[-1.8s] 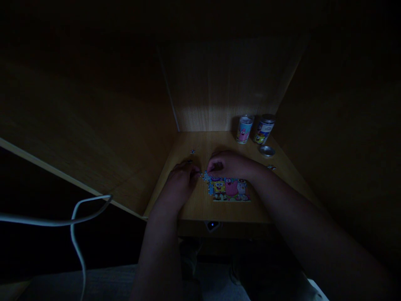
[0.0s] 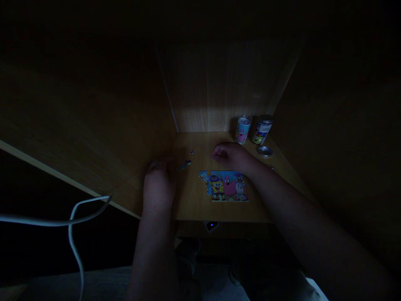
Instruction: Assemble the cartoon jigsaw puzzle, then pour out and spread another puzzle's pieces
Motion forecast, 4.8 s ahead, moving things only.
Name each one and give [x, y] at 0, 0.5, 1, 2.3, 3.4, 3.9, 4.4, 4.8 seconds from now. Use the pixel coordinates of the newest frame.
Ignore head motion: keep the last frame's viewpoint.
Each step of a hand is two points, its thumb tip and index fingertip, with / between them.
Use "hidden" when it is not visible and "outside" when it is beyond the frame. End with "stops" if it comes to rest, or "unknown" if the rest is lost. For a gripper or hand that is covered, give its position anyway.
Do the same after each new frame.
pale blue-green edge puzzle piece: hidden hidden [201, 193] [209, 197] stops
sky blue puzzle piece: [183, 167] [183, 167] [183, 167] [183, 167] [183, 167] [185, 167] [190, 176] [193, 177]
left hand: [168, 172]/[175, 160] [178, 171]/[178, 172] [198, 196]/[201, 195] [208, 201]/[207, 199] [208, 199]/[215, 201] [182, 178]/[190, 173] [182, 176]/[188, 174] [188, 178]/[193, 174]

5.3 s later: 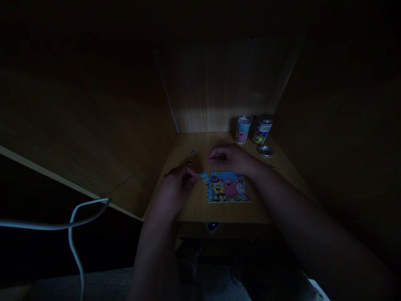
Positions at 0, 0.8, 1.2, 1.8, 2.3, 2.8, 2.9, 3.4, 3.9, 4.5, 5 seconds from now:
sky blue puzzle piece: [199, 176] [207, 171] [209, 173] stops
dark blue and white puzzle piece: [189, 163] [189, 163] [189, 163] [189, 163] [189, 163] [189, 163] [189, 163] [192, 184] [200, 198] [199, 197] [190, 179]
left hand: [196, 177]/[197, 179] [200, 175]/[206, 177] [197, 180]/[209, 182] [199, 180]/[209, 182] [199, 178]/[208, 180] [177, 177]/[180, 164] [181, 177]/[188, 163] [187, 186]/[193, 189] [196, 200]/[200, 195] [194, 198]/[199, 195] [187, 181]/[192, 180]
right hand: [209, 162]/[209, 162] [209, 168]/[210, 168] [210, 172]/[210, 173] [210, 173]/[211, 173] [212, 172]/[210, 172] [214, 163]/[212, 164] stops

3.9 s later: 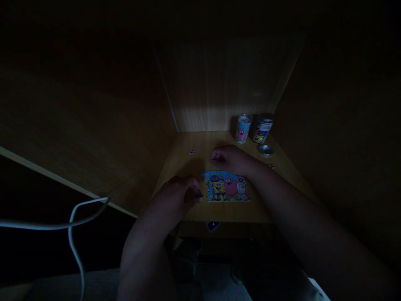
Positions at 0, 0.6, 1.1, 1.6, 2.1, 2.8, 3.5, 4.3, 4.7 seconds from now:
dark blue and white puzzle piece: [200, 197] [199, 196] [190, 178] hidden hidden [192, 192] stops
pink and blue puzzle piece: [192, 151] [192, 151] [192, 151] [192, 151] [193, 153] [193, 180] stops
left hand: [196, 199]/[200, 195] [194, 197]/[199, 194] [187, 180]/[191, 179] [188, 173]/[190, 167] [200, 169]/[196, 153] [186, 185]/[193, 179] [190, 183]/[196, 180] [188, 178]/[192, 179] [190, 181]/[194, 181]
right hand: [213, 162]/[212, 163] [213, 163]/[212, 163] [214, 162]/[213, 163] [215, 157]/[212, 159] stops

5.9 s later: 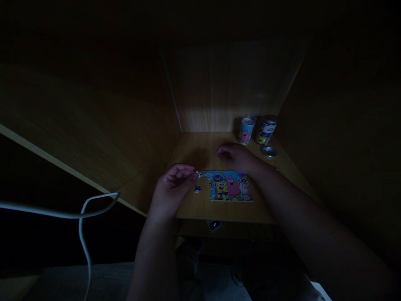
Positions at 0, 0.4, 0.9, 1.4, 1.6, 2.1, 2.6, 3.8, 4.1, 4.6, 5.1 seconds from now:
pink and blue puzzle piece: [198, 174] [202, 175] [202, 175] [198, 172] [199, 173] [201, 174] [202, 175] [206, 182] [208, 181] [209, 186] [209, 187]
left hand: [198, 176]/[194, 173] [202, 180]/[200, 174] [202, 180]/[201, 175] [201, 177]/[197, 171] [200, 177]/[194, 174] [200, 175]/[196, 174] [201, 178]/[198, 175] [204, 181]/[206, 177] [203, 183]/[209, 180] [206, 186]/[211, 185] [206, 188]/[211, 188]

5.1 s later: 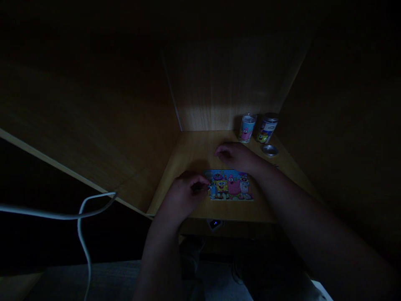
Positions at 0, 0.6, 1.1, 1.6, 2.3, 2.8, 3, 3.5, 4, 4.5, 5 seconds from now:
left hand: [205, 187]/[210, 187] [207, 189]/[214, 187] [208, 192]/[211, 192] [208, 191]/[211, 191] [207, 191]/[210, 191] [194, 179]/[201, 178] [188, 177]/[195, 175] [190, 179]/[194, 177] [197, 189]/[198, 186] [194, 188]/[195, 187] [194, 187]/[195, 187]
right hand: [219, 156]/[215, 157] [219, 155]/[216, 157] [218, 155]/[215, 158] [219, 156]/[215, 158] [220, 156]/[215, 157] [219, 156]/[215, 157] [220, 156]/[215, 157] [220, 155]/[215, 157] [230, 143]/[226, 145] [277, 171]/[274, 168] [255, 175]/[255, 177]

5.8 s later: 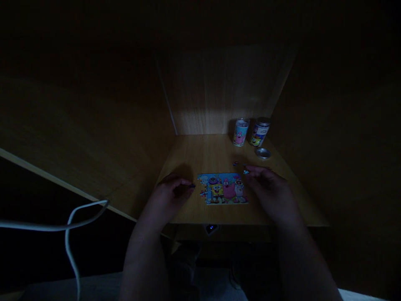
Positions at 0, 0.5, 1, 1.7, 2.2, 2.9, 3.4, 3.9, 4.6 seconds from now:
pale turquoise puzzle piece: [246, 171] [243, 172] [237, 179] [235, 180] [218, 190] [210, 185] [211, 184] [209, 183] [206, 184]
left hand: [191, 188]/[194, 187] [191, 187]/[193, 186] [190, 187]/[193, 187] [190, 185]/[191, 182] [216, 199]/[218, 182] [211, 194]/[212, 182] [212, 194]/[214, 182] [204, 184]/[207, 186] [199, 184]/[203, 188]
right hand: [247, 175]/[246, 170] [242, 173]/[243, 172] [239, 175]/[236, 176] [238, 178]/[238, 178] [223, 188]/[227, 189] [218, 190]/[216, 189] [216, 191]/[211, 191] [215, 192]/[209, 190] [216, 193]/[209, 188]

